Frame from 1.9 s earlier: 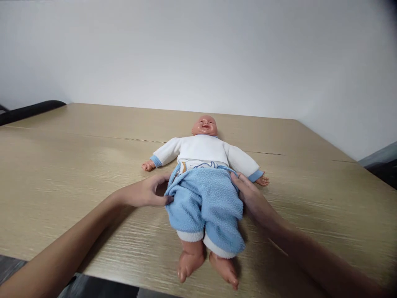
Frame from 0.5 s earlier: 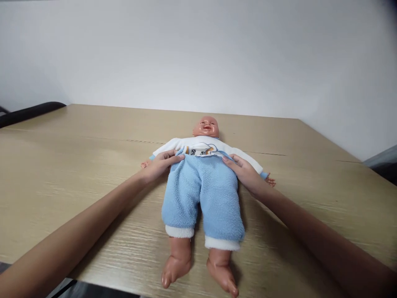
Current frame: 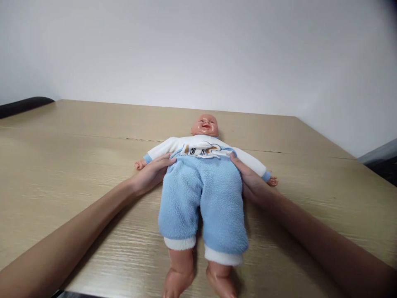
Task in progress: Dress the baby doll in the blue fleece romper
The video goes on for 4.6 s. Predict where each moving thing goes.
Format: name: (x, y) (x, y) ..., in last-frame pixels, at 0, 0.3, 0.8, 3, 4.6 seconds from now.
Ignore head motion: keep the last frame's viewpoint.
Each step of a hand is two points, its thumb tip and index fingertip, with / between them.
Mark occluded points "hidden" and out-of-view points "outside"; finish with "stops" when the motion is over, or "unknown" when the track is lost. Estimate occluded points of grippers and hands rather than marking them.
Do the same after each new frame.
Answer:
right hand: (229, 152)/(218, 155) (228, 153)/(221, 158) (233, 161)/(225, 163) unknown

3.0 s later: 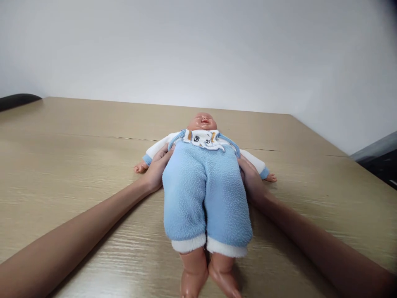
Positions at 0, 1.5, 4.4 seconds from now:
blue fleece romper: (206, 185) (205, 191) (205, 194)
left hand: (181, 147)/(182, 149) (179, 149)/(182, 152) (172, 146)/(170, 146)

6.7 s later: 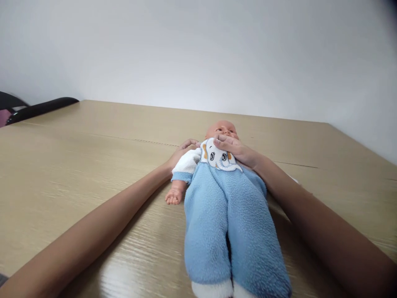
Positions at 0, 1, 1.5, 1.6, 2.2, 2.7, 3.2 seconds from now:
blue fleece romper: (228, 210) (226, 209) (226, 208) (224, 209) (220, 209) stops
left hand: (203, 144)/(197, 146) (208, 148)/(201, 145) (206, 154)/(203, 149) (204, 151)/(199, 146) (269, 168)/(261, 166) (281, 184)/(280, 175) (274, 184)/(275, 176)
right hand: (211, 141)/(215, 145) (225, 156)/(230, 159) (256, 168)/(255, 161) (270, 184)/(270, 170) (296, 186)/(309, 171) (264, 180)/(274, 148) (270, 183)/(261, 163)

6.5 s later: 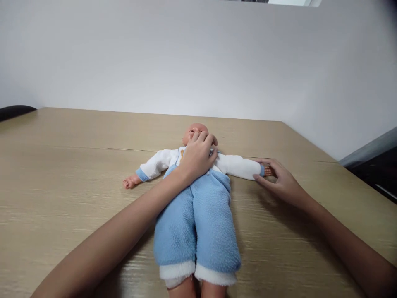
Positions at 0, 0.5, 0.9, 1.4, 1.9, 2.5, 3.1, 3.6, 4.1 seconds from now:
left hand: (215, 148)/(215, 146) (177, 167)/(176, 163) (170, 165)/(168, 173) (165, 160)/(170, 157) (233, 179)/(235, 158) (222, 171)/(214, 168) (223, 164)/(214, 161) (231, 174)/(231, 154) (213, 157)/(207, 148)
right hand: (254, 175)/(253, 164) (231, 182)/(224, 174) (223, 170)/(225, 174) (242, 179)/(246, 158) (250, 178)/(256, 163) (247, 175)/(252, 162) (248, 174)/(253, 162) (250, 171)/(250, 154) (247, 177)/(238, 165)

